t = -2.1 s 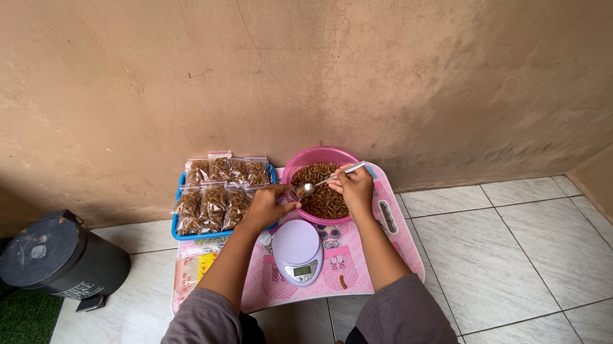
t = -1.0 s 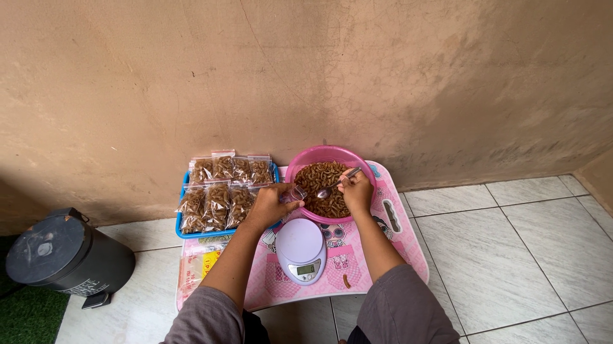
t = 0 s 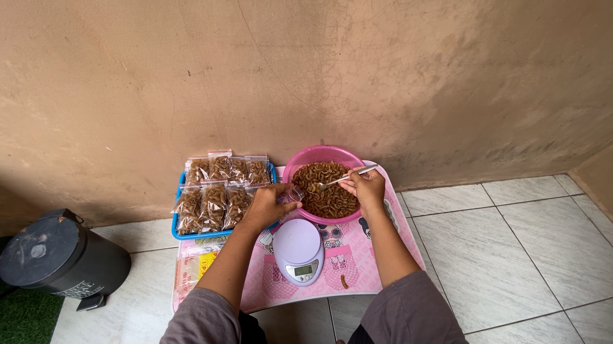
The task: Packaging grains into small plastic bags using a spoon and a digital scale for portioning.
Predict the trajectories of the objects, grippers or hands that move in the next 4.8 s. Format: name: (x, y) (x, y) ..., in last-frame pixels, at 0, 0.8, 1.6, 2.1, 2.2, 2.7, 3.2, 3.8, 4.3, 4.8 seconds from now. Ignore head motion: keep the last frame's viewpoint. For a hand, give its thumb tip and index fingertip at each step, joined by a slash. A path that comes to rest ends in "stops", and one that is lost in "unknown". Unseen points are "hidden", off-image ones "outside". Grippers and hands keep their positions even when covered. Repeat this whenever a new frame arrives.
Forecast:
metal spoon: (343, 179) (332, 178) (339, 185) (337, 183) (340, 180) (334, 179) (332, 178) (342, 181) (332, 189) (342, 180)
right hand: (352, 171)/(356, 170) (341, 170)/(344, 167) (338, 184)/(339, 180) (345, 176)/(348, 174) (348, 173)/(352, 171) (341, 171)/(345, 168) (342, 170)/(345, 166) (349, 174)/(351, 171) (337, 183)/(340, 181) (351, 172)/(355, 171)

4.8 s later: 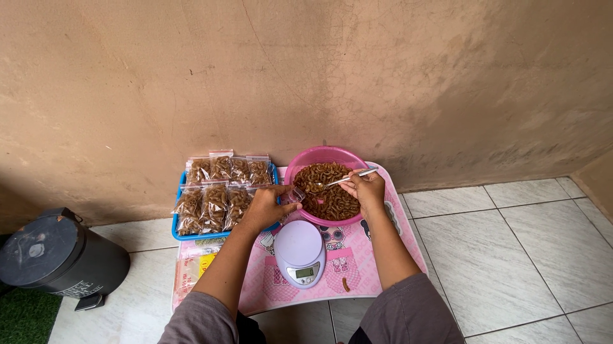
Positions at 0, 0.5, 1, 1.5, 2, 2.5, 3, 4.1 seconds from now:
right hand: (353, 173)/(356, 171) (346, 170)/(350, 168) (345, 170)/(348, 168) (342, 169)/(346, 166) (346, 167)/(349, 163) (338, 185)/(340, 182) (344, 179)/(346, 176) (344, 170)/(347, 168)

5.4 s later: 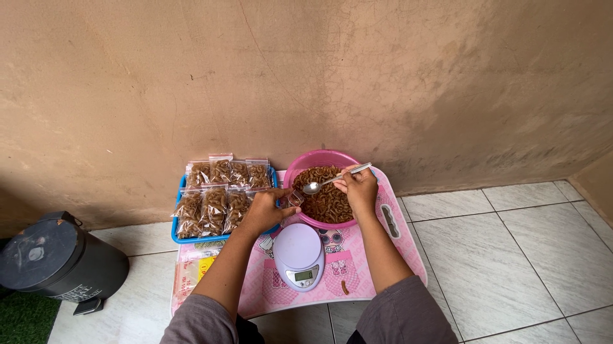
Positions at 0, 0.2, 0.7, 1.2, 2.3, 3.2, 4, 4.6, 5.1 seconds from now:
metal spoon: (337, 178) (339, 186) (331, 193) (336, 180) (337, 177) (366, 199) (367, 199) (364, 199) (375, 200)
small clear zip bag of grains: (291, 200) (291, 200) (291, 202) (291, 200) (290, 198) (284, 224) (307, 239) (298, 247) (298, 245)
left hand: (295, 214)/(290, 194) (295, 214)/(291, 194) (296, 215)/(291, 195) (295, 213)/(290, 194) (294, 211)/(289, 193) (292, 230)/(286, 211) (319, 255)/(311, 233) (307, 249)/(302, 230) (275, 250)/(271, 233)
right hand: (346, 169)/(349, 167) (345, 179)/(348, 175) (337, 187)/(339, 184) (348, 173)/(351, 171) (347, 170)/(350, 166) (377, 192)/(380, 188) (377, 193)/(380, 190) (375, 193)/(378, 190) (386, 193)/(389, 190)

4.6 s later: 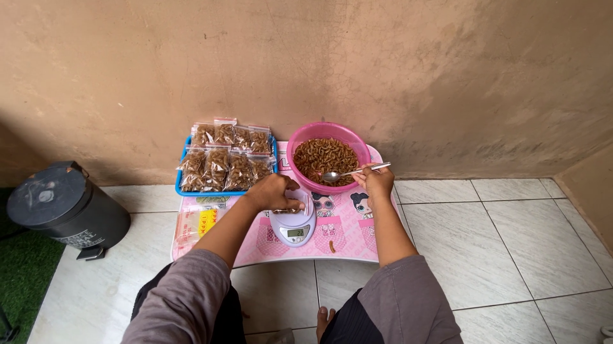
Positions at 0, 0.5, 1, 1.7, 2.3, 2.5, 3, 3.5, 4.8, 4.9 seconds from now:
metal spoon: (355, 171) (365, 171) (365, 175) (360, 176) (344, 168) (334, 159) (326, 160) (342, 157) (376, 168) (374, 167)
small clear zip bag of grains: (289, 205) (290, 204) (290, 204) (297, 206) (297, 190) (295, 176) (292, 168) (289, 170) (294, 207) (294, 207)
left hand: (298, 207)/(295, 191) (268, 203)/(266, 188) (277, 234)/(277, 222) (298, 222)/(298, 192) (301, 200)/(295, 190) (300, 188)/(294, 176) (293, 179)/(290, 165) (290, 180)/(287, 169) (277, 175)/(268, 165) (273, 174)/(265, 165)
right hand: (366, 166)/(370, 164) (376, 165)/(379, 163) (376, 169)/(379, 167) (370, 170)/(374, 167) (354, 162)/(358, 160) (343, 154)/(346, 151) (333, 154)/(337, 153) (352, 154)/(355, 152) (386, 164)/(390, 162) (385, 164)/(389, 161)

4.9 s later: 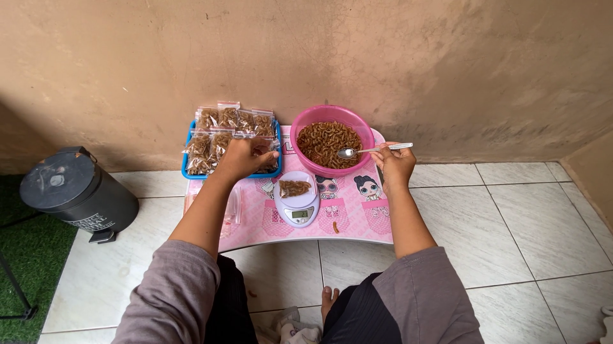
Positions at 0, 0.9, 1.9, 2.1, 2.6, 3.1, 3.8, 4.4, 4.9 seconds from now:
metal spoon: (374, 149) (372, 151) (343, 149) (333, 148) (321, 143) (333, 148) (364, 143) (372, 147) (374, 149)
small clear zip bag of grains: (295, 188) (295, 188) (295, 177) (291, 176) (286, 164) (286, 163) (293, 183) (290, 187) (290, 187)
left hand: (273, 156)/(266, 148) (288, 178)/(283, 168) (301, 178)/(298, 170) (298, 177)/(295, 169) (292, 165)/(290, 156) (292, 164)/(290, 156) (298, 189)/(298, 179) (273, 162)/(269, 152) (271, 165)/(267, 156)
right hand: (386, 145)/(390, 143) (383, 146)/(387, 144) (351, 143)/(355, 140) (341, 142)/(344, 139) (329, 138)/(330, 135) (342, 142)/(346, 141) (374, 140)/(379, 138) (382, 142)/(387, 141) (385, 144)/(389, 142)

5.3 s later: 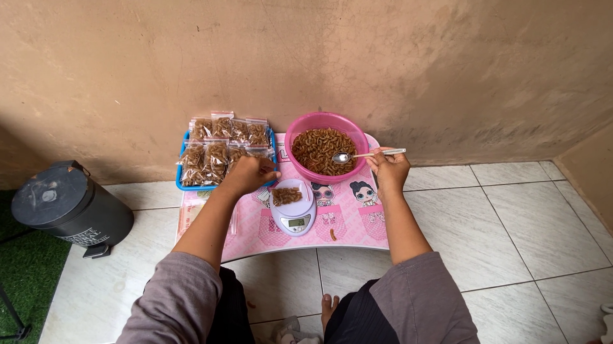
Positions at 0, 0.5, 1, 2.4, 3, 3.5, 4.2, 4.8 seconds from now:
metal spoon: (369, 155) (343, 157) (329, 153) (323, 139) (323, 139) (323, 139) hidden hidden
small clear zip bag of grains: (287, 196) (296, 192) (285, 189) (300, 143) (298, 142) (299, 146) (301, 149) (302, 150)
left hand: (277, 177)/(273, 170) (297, 198)/(293, 188) (294, 188)/(291, 184) (306, 153)/(300, 141) (301, 150)/(296, 139) (300, 147)/(297, 142) (300, 140)/(298, 138) (301, 141)/(301, 139)
right hand: (379, 150)/(383, 148) (353, 149)/(357, 147) (332, 145)/(335, 143) (298, 162)/(301, 154) (300, 158)/(300, 152) (305, 148)/(305, 147) (308, 143)/(308, 140) (307, 143)/(308, 142)

